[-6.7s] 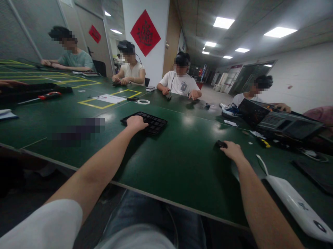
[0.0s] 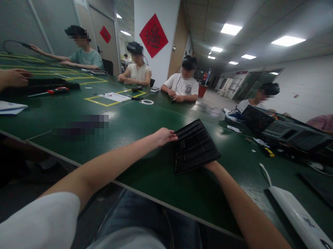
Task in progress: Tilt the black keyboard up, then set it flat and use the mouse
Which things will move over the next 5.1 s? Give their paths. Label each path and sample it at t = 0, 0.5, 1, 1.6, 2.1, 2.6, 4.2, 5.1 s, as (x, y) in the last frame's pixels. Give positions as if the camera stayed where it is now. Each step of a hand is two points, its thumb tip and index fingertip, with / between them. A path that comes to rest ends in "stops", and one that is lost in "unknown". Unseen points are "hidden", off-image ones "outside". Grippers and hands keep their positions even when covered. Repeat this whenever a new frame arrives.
black compartment tray (keyboard-like): (196, 146) (196, 146) (197, 146) (197, 146) (196, 146) hidden (146, 125) (198, 147)
left hand: (174, 135)/(177, 132) (184, 142)/(182, 141) (184, 144)/(181, 143) (185, 144)/(181, 146) (182, 141)/(180, 143) (179, 129)/(182, 134) (148, 127)/(142, 123) (190, 150)/(185, 138)

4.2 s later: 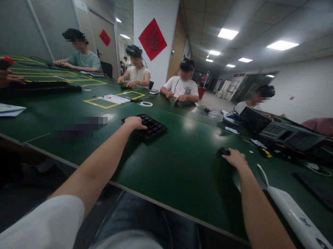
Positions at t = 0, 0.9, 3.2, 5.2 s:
black compartment tray (keyboard-like): (146, 127) (197, 149) (195, 148) hidden
left hand: (148, 129)/(141, 125) (188, 152)/(184, 140) (181, 148)/(177, 149) unknown

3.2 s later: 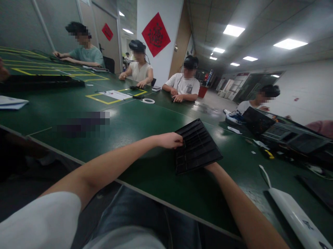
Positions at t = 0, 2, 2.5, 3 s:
black compartment tray (keyboard-like): (197, 147) hidden (183, 127) (200, 146)
small black mouse: hidden (227, 151) (206, 145) hidden
right hand: (191, 146)/(189, 140) (224, 152)/(229, 148) (205, 149)/(203, 140) (192, 147)/(190, 140)

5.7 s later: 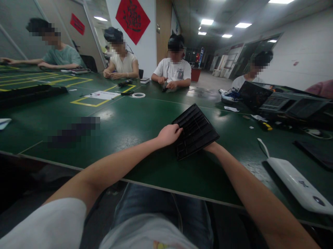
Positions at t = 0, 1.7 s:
black compartment tray (keyboard-like): (194, 132) (155, 119)
left hand: (182, 130)/(179, 134) (156, 121)/(148, 121)
right hand: (195, 130)/(187, 127) (216, 134)/(216, 128)

